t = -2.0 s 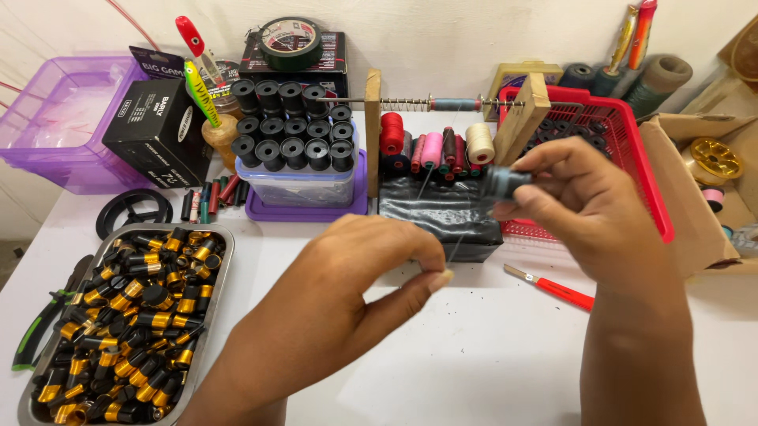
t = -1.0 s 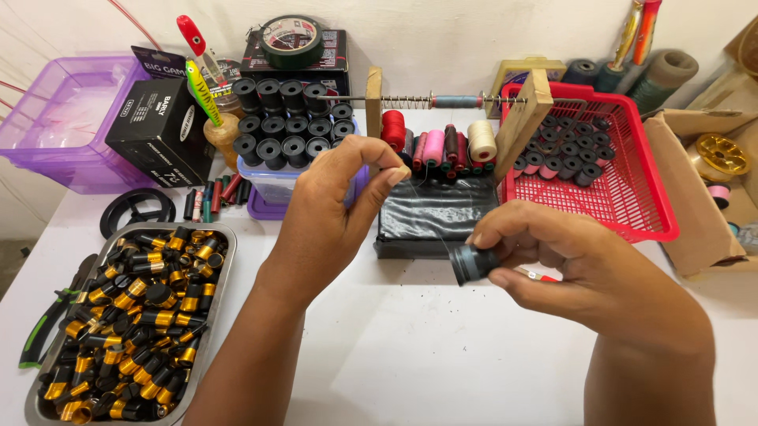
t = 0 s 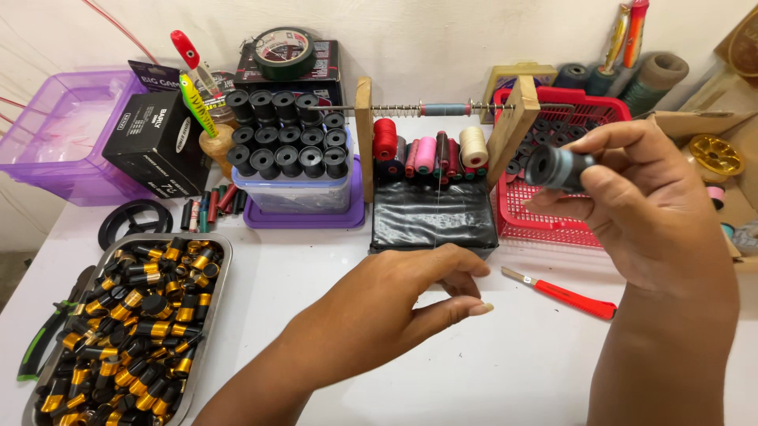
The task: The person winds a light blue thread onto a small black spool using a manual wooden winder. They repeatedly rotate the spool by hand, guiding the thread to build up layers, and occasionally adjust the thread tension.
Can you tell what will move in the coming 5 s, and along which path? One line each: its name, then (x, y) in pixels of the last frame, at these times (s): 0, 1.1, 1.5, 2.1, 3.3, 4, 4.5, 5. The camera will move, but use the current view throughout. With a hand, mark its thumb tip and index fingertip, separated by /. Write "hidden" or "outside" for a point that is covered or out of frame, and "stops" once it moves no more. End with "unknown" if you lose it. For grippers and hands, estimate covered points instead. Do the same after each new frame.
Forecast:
small black spool with light blue thread: (559, 169) (459, 228) (459, 255) (547, 344) (554, 163) (475, 206) (455, 249) (457, 256)
light blue thread strand: (438, 225) (426, 212) (423, 231) (456, 265) (421, 241) (446, 246) (428, 245) (423, 227)
left hand: (484, 309)/(485, 279) (407, 217)/(407, 213) (409, 201)/(400, 201) (423, 223)/(433, 233) (470, 332)/(465, 284) (434, 275)/(432, 271) (407, 233)/(410, 233) (403, 215)/(405, 215)
right hand: (592, 172)/(579, 151) (474, 248)/(470, 218) (481, 281)/(465, 252) (589, 362)/(566, 321) (579, 176)/(586, 150) (496, 221)/(490, 198) (479, 266)/(465, 242) (479, 273)/(465, 250)

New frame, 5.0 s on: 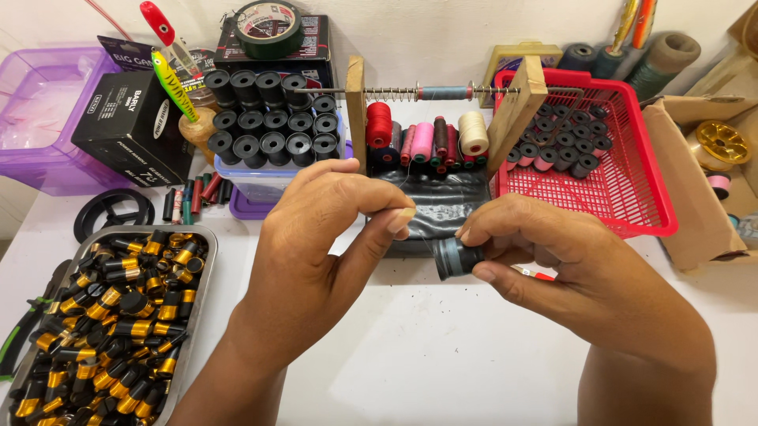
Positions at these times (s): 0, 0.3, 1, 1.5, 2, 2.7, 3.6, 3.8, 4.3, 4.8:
small black spool with light blue thread: (456, 257) (458, 259) (489, 288) (621, 150) (526, 160) (457, 236) (464, 276) (487, 308) (590, 271) (556, 160)
light blue thread strand: (420, 227) (414, 215) (437, 231) (471, 193) (470, 225) (431, 214) (431, 246) (428, 257) (439, 195) (430, 222)
left hand: (398, 216)/(401, 216) (393, 199)/(393, 207) (393, 175)/(400, 187) (436, 216)/(432, 228) (452, 264)/(449, 260) (415, 215)/(411, 217) (423, 210)/(407, 211) (428, 215)/(414, 228) (447, 234)/(448, 240) (472, 305)/(464, 275)
right hand: (480, 276)/(465, 251) (481, 278)/(463, 241) (518, 309)/(505, 272) (670, 164)/(654, 137) (548, 167)/(551, 146) (475, 262)/(463, 223) (485, 298)/(468, 280) (516, 325)/(495, 307) (660, 286)/(630, 243) (593, 163)/(584, 144)

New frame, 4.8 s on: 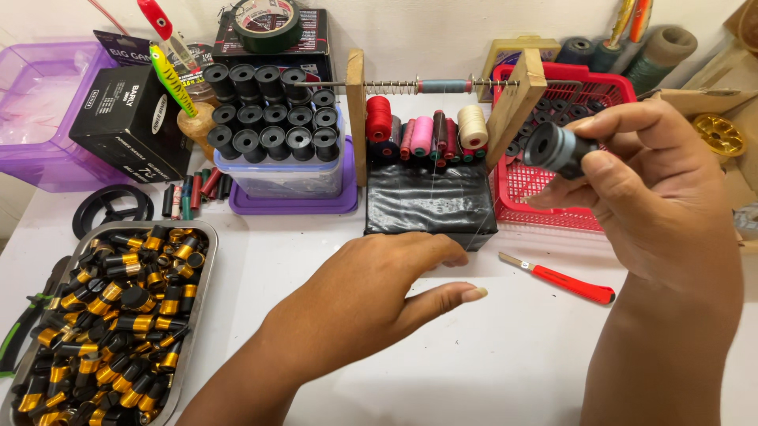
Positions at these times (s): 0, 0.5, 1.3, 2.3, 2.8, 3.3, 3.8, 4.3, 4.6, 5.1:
small black spool with light blue thread: (557, 150) (471, 191) (452, 262) (667, 147) (534, 147) (439, 214) (432, 244) (537, 311) (605, 253) (589, 154)
light blue thread strand: (431, 213) (407, 179) (409, 201) (438, 195) (430, 208) (412, 195) (399, 190) (446, 238) (447, 218) (449, 189)
left hand: (475, 294)/(465, 265) (431, 249)/(427, 248) (382, 163)/(385, 166) (482, 275)/(473, 253) (488, 303)/(470, 276) (389, 199)/(389, 197) (375, 158)/(372, 168) (414, 185)/(429, 208) (453, 235)/(463, 200) (471, 333)/(480, 252)
right hand: (593, 153)/(584, 134) (486, 203)/(480, 175) (470, 281)/(455, 261) (723, 154)/(702, 127) (560, 146)/(555, 134) (450, 226)/(446, 203) (450, 261)/(438, 240) (586, 324)/(553, 295) (678, 271)/(650, 224) (630, 160)/(624, 138)

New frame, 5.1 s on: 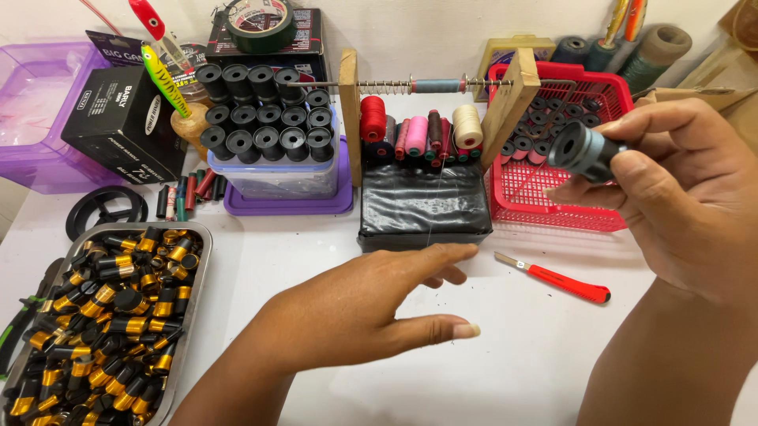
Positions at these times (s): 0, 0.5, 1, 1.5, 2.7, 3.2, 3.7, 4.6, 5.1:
small black spool with light blue thread: (584, 153) (505, 175) (452, 238) (454, 283) (661, 125) (534, 144) (454, 201) (482, 279) (570, 271)
light blue thread strand: (444, 189) (425, 203) (412, 213) (405, 220) (443, 189) (477, 228) (421, 203) (434, 236) (425, 219)
left hand: (465, 334)/(475, 252) (442, 300)/(438, 297) (381, 206)/(381, 210) (374, 165)/(374, 171) (459, 251)/(457, 249) (451, 264)/(453, 257) (391, 208)/(391, 205) (393, 177)/(380, 195) (440, 215)/(445, 200)
right hand: (624, 159)/(619, 137) (528, 181)/(526, 161) (467, 257)/(458, 230) (477, 305)/(461, 274) (712, 133)/(697, 111) (561, 149)/(562, 132) (469, 223)/(461, 190) (513, 299)/(487, 264) (625, 300)/(593, 244)

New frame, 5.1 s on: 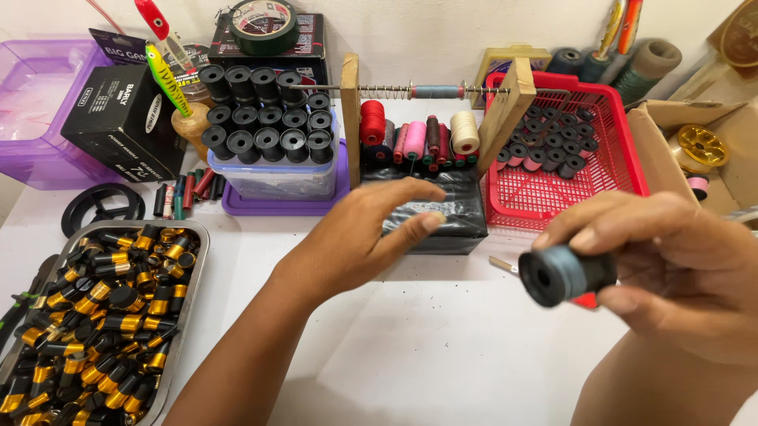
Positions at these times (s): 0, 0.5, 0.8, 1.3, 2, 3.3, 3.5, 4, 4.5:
small black spool with light blue thread: (564, 273) (560, 161) (520, 161) (452, 201) (453, 267) (541, 156) (504, 168) (441, 219) (437, 254)
light blue thread strand: (423, 221) (416, 206) (414, 219) (421, 214) (404, 213) (430, 231) (423, 231) (411, 208) (400, 202)
left hand: (438, 217)/(443, 203) (459, 322)/(469, 244) (460, 323)/(462, 278) (401, 224)/(399, 228) (376, 165)/(379, 180) (465, 333)/(470, 291) (457, 322)/(460, 292) (387, 219)/(387, 221) (373, 174)/(374, 180)
right hand: (616, 302)/(586, 247) (593, 173)/(584, 142) (540, 175)/(539, 143) (472, 220)/(459, 190) (481, 280)/(459, 251) (570, 160)/(564, 141) (525, 170)/(522, 151) (458, 234)/(450, 209) (455, 276)/(445, 246)

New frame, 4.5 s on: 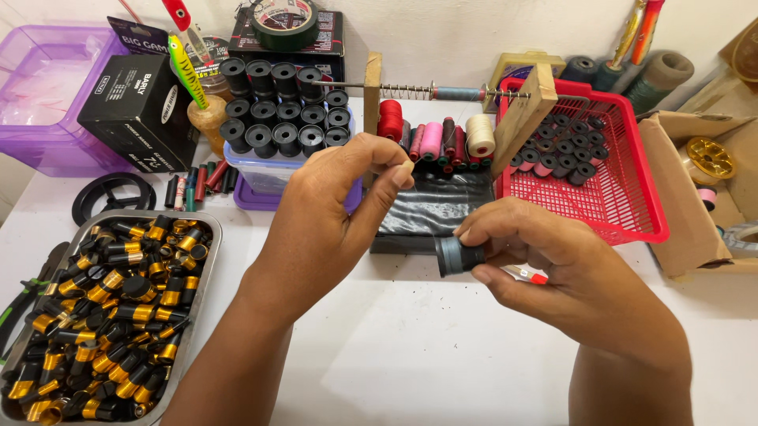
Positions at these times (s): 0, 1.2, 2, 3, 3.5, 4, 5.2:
small black spool with light blue thread: (458, 254) (575, 153) (462, 236) (496, 278) (550, 284) (566, 208) (461, 245)
light blue thread strand: (426, 201) (489, 226) (447, 210) (433, 174) (474, 227) (440, 230) (441, 216)
left hand: (405, 173)/(403, 178) (471, 264)/(462, 261) (434, 206)/(432, 212) (449, 233)/(437, 231) (469, 260)/(461, 214) (489, 356)/(499, 279) (424, 210)/(425, 215)
right hand: (476, 277)/(468, 247) (616, 156)/(603, 140) (477, 255)/(468, 223) (532, 288)/(507, 260) (601, 300)/(574, 256) (611, 216)/(591, 183) (479, 262)/(469, 233)

